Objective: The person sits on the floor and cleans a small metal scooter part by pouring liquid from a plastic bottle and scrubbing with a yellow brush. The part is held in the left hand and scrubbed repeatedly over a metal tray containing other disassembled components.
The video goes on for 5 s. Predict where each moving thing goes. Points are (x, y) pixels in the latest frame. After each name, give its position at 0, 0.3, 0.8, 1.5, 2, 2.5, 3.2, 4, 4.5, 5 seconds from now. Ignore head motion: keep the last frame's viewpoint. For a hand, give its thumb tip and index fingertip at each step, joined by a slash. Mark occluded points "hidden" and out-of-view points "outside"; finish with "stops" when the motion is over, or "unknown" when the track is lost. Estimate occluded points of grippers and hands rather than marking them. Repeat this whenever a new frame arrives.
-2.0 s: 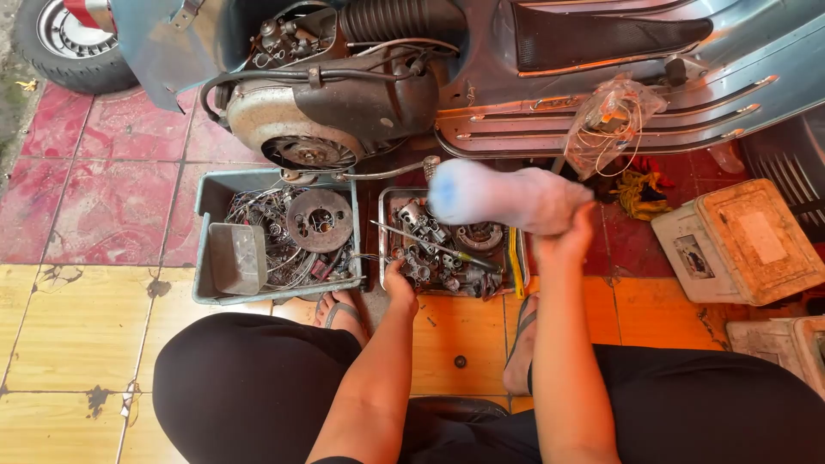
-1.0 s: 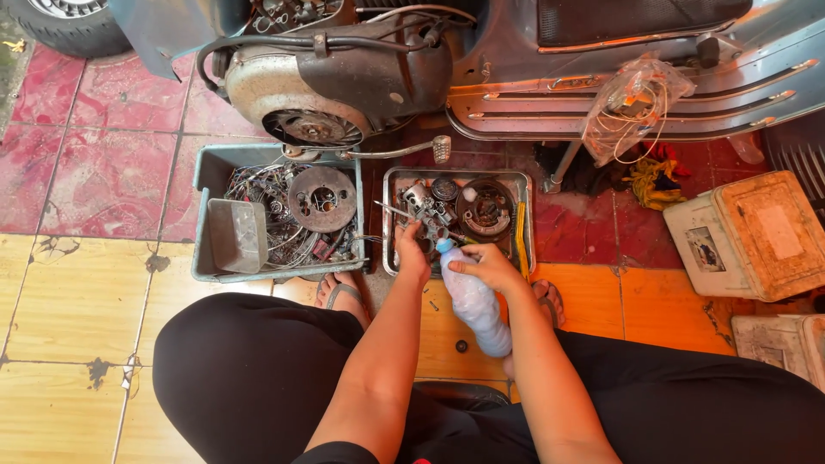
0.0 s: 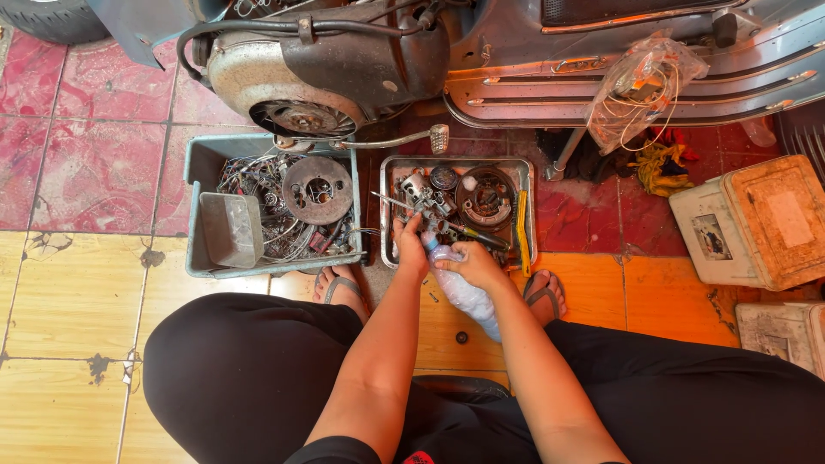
small silver metal scooter part: (424, 224) (424, 224) (420, 235) (415, 236) (419, 237) (412, 237) (430, 240) (417, 238) stops
left hand: (421, 213)/(414, 212) (421, 214)/(414, 214) (404, 217)/(405, 226) (406, 222)/(407, 218) (409, 219)/(411, 221) (401, 225)/(409, 225) (430, 227)/(432, 236) (397, 218)/(423, 225) (405, 218)/(427, 226) (414, 222)/(419, 220)

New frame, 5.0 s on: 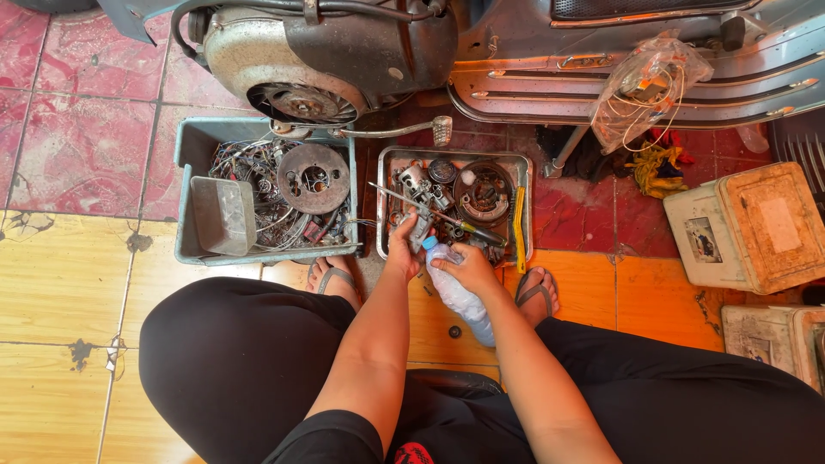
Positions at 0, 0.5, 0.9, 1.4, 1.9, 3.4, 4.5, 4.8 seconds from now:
plastic bottle with blue cap: (460, 290) (463, 292) (472, 290) (477, 256) (539, 176) (526, 244) (461, 287) (461, 287)
left hand: (414, 213)/(418, 211) (406, 209)/(413, 211) (411, 212)/(417, 215) (409, 209)/(410, 218) (399, 218)/(399, 224) (401, 212)/(407, 220) (412, 200)/(411, 198) (415, 201)/(412, 200)
right hand: (431, 260)/(450, 262) (453, 273)/(461, 256) (458, 259)/(472, 218) (481, 222)/(495, 199) (569, 229)/(560, 216) (561, 197)/(565, 179) (429, 259)/(442, 251) (431, 255)/(445, 252)

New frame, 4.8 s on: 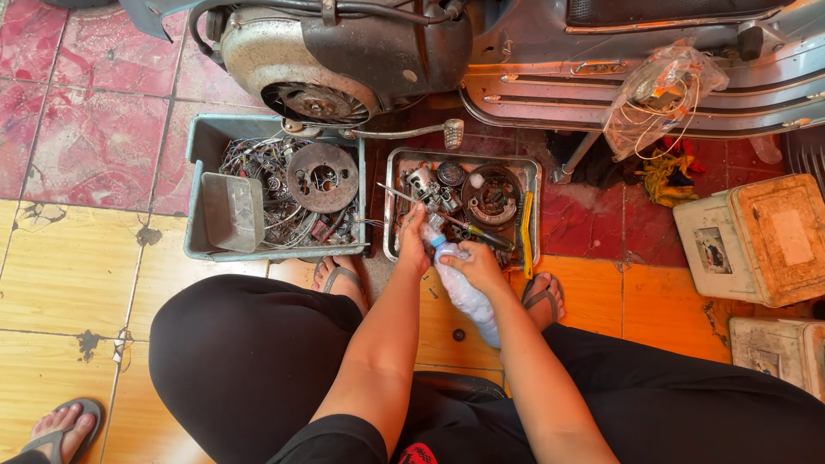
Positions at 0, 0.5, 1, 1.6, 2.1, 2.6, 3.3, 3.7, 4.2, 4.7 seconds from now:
left hand: (423, 204)/(420, 203) (427, 207)/(415, 211) (406, 205)/(431, 213) (406, 204)/(422, 214) (425, 215)/(431, 220) (413, 217)/(419, 218) (413, 209)/(416, 216) (430, 217)/(429, 230) (429, 228)/(426, 228) (418, 238)/(417, 231)

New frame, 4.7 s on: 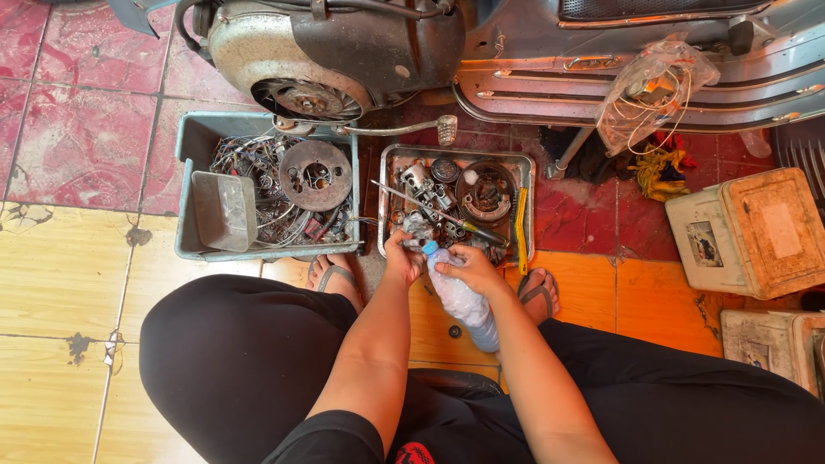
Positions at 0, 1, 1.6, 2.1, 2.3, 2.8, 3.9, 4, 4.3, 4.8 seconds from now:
left hand: (412, 235)/(412, 228) (406, 218)/(410, 215) (403, 220)/(410, 218) (399, 218)/(411, 219) (403, 221)/(412, 221) (408, 228)/(416, 231) (413, 240)/(411, 240) stops
right hand: (432, 266)/(442, 261) (431, 263)/(446, 267) (423, 269)/(435, 266) (433, 258)/(444, 262) (447, 253)/(458, 255) (455, 256)/(461, 256) (441, 263)/(454, 269) (438, 264)/(452, 271) (439, 263)/(455, 273) (441, 260)/(452, 265)

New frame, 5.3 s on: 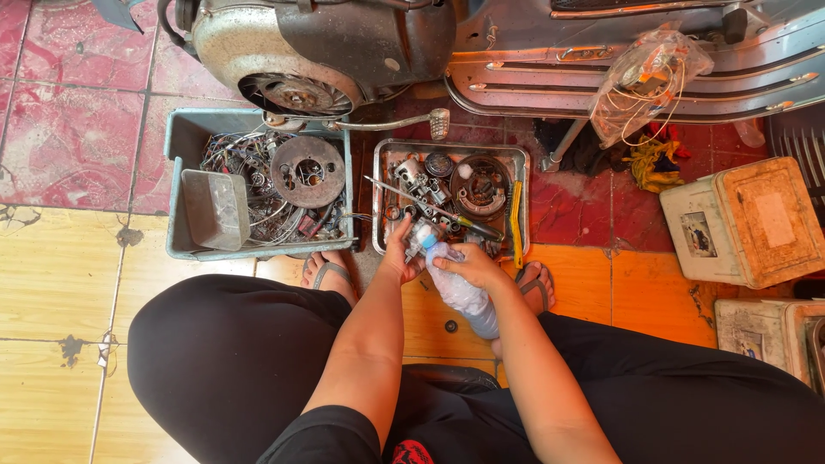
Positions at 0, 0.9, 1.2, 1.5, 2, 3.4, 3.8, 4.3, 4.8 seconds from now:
plastic bottle with blue cap: (462, 289) (456, 292) (455, 291) (462, 287) (476, 273) (461, 282) (460, 282) (460, 283) (491, 263)
small silver metal scooter part: (420, 237) (408, 233) (409, 232) (412, 233) (421, 215) (419, 222) stops
left hand: (410, 214)/(422, 222) (397, 213)/(414, 222) (398, 214)/(413, 223) (401, 213)/(414, 225) (443, 226)/(415, 206) (417, 232)/(415, 205) (418, 236)/(413, 207) (414, 238)/(411, 208) (423, 236)/(409, 216)
right hand: (429, 262)/(437, 262) (422, 266)/(434, 269) (423, 264)/(435, 270) (438, 250)/(446, 256) (451, 247)/(461, 245) (433, 256)/(443, 263) (429, 257)/(439, 264) (432, 259)/(440, 265) (484, 229)/(488, 239)

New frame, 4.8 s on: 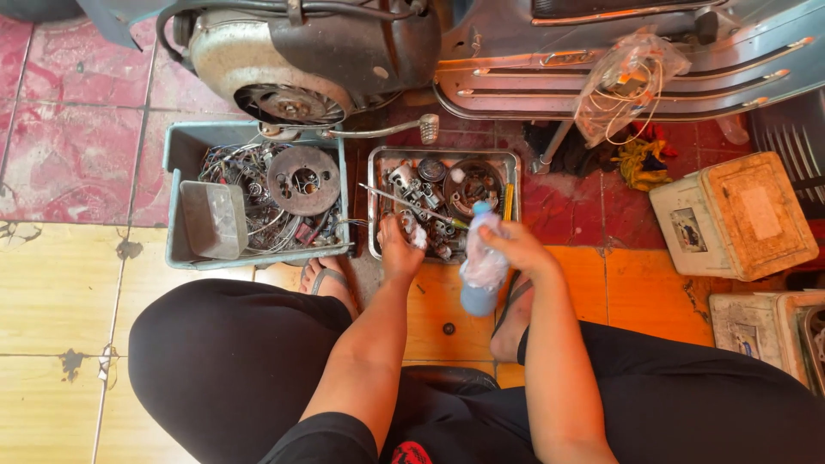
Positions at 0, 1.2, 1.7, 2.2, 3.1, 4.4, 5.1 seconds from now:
plastic bottle with blue cap: (483, 262) (605, 216) stops
small silver metal scooter part: (414, 232) (416, 227) (434, 209) (392, 230) (402, 253) (399, 244) (406, 249)
yellow brush: (508, 206) (508, 206) (508, 206) (508, 206) (508, 218) (418, 232) (414, 236)
left hand: (417, 239)/(403, 220) (416, 211)/(416, 218) (415, 189)/(426, 200) (377, 220)/(390, 225) (385, 240)/(401, 245) (385, 229)/(398, 235) (393, 223)/(409, 235)
right hand: (475, 228)/(479, 239) (586, 211)/(613, 244) (423, 219)/(447, 192) (459, 241)/(473, 219) (505, 249)/(515, 254) (439, 242)/(449, 256) (436, 243)/(450, 255)

